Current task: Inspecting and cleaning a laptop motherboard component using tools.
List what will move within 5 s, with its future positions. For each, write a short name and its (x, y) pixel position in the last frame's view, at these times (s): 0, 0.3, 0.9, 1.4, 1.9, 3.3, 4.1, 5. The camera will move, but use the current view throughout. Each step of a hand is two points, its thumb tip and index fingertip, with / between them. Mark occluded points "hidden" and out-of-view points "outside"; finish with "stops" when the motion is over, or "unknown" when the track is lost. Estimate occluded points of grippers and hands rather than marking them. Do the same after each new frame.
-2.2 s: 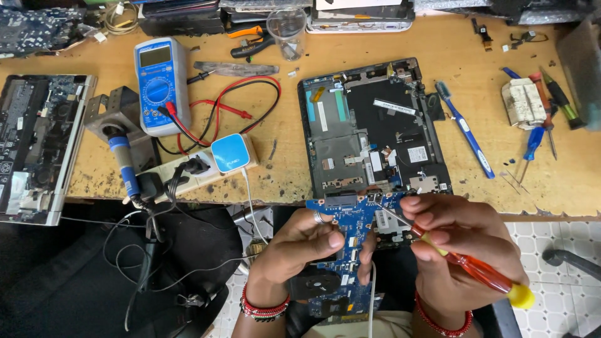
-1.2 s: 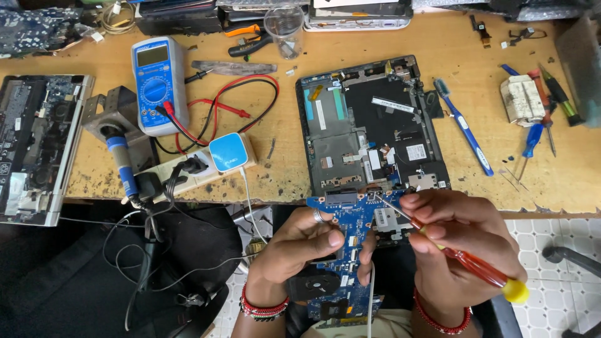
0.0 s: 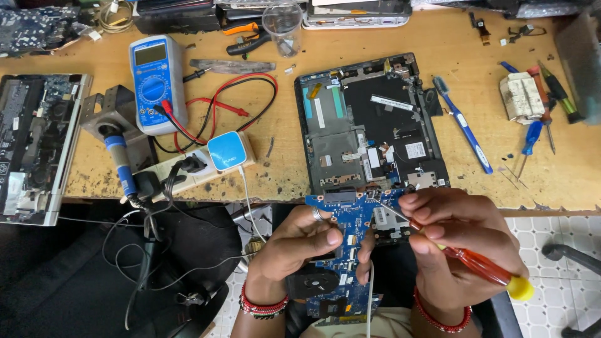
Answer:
red screwdriver with yellow cap: (453, 251) (453, 249) (453, 247) (459, 247) (465, 239) (455, 243) (461, 244) (455, 248)
left hand: (338, 234)/(367, 224) (338, 235)/(359, 234) (340, 233)/(367, 221) (340, 235)/(369, 229) (343, 235)/(370, 233) (342, 234)/(367, 229) (343, 234)/(369, 223) (343, 233)/(370, 225)
right hand: (409, 235)/(432, 231) (411, 232)/(438, 226) (411, 231)/(433, 227) (419, 232)/(445, 228) (423, 226)/(443, 219) (409, 229)/(432, 218) (420, 226)/(447, 217) (411, 231)/(436, 224)

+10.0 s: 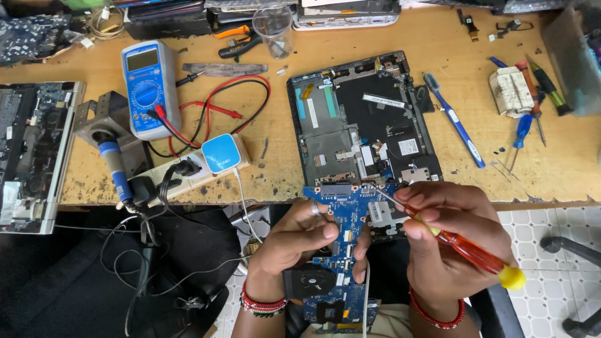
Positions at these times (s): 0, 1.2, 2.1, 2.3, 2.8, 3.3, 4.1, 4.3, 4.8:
right hand: (407, 221)/(430, 216) (414, 228)/(438, 219) (419, 230)/(446, 215) (415, 227)/(440, 215) (407, 226)/(427, 215) (406, 227)/(428, 218) (401, 226)/(425, 215) (402, 228)/(426, 216) (409, 225)/(430, 210)

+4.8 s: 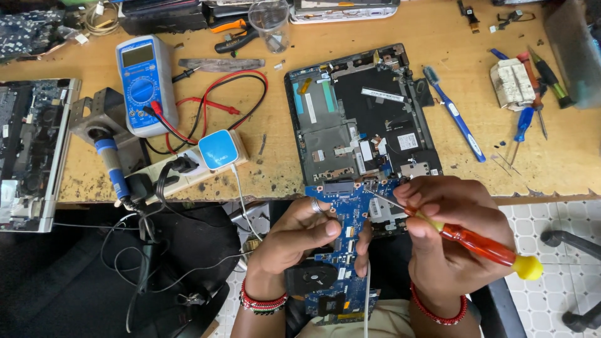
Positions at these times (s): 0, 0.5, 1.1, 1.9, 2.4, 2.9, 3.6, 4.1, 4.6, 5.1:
right hand: (411, 223)/(432, 207) (413, 209)/(433, 202) (418, 210)/(438, 201) (413, 213)/(434, 203) (410, 215)/(432, 204) (418, 217)/(439, 205) (416, 221)/(437, 206) (418, 216)/(440, 207) (417, 219)/(439, 208) (412, 215)/(439, 205)

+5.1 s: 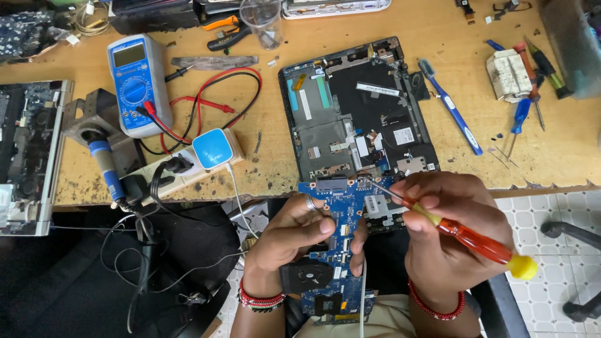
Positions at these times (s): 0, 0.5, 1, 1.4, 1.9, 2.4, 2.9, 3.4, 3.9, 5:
red screwdriver with yellow cap: (448, 226) (456, 227) (457, 225) (450, 225) (436, 229) stops
right hand: (406, 213)/(433, 203) (418, 216)/(441, 207) (422, 216)/(445, 204) (414, 217)/(436, 204) (389, 216)/(419, 208) (392, 217)/(421, 206) (392, 217)/(421, 204) (395, 218)/(422, 204) (391, 216)/(419, 201) (390, 213)/(419, 201)

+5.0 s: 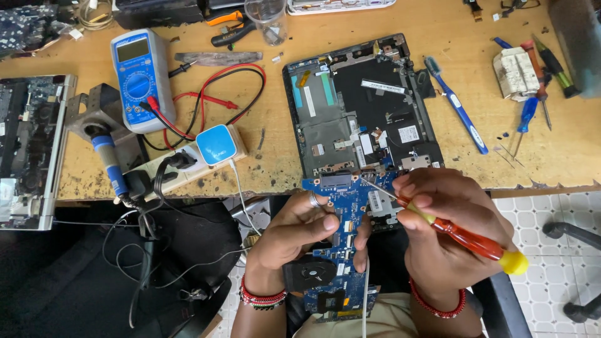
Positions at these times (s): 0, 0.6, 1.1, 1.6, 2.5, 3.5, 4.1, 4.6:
red screwdriver with yellow cap: (443, 224) (445, 226) (439, 228) (444, 225) (443, 222) (447, 225) (453, 224) (458, 225)
right hand: (395, 211)/(424, 200) (402, 217)/(423, 205) (398, 216)/(419, 207) (400, 217)/(427, 202) (400, 212)/(426, 199) (405, 217)/(427, 203) (413, 216)/(433, 203) (422, 218)/(442, 205)

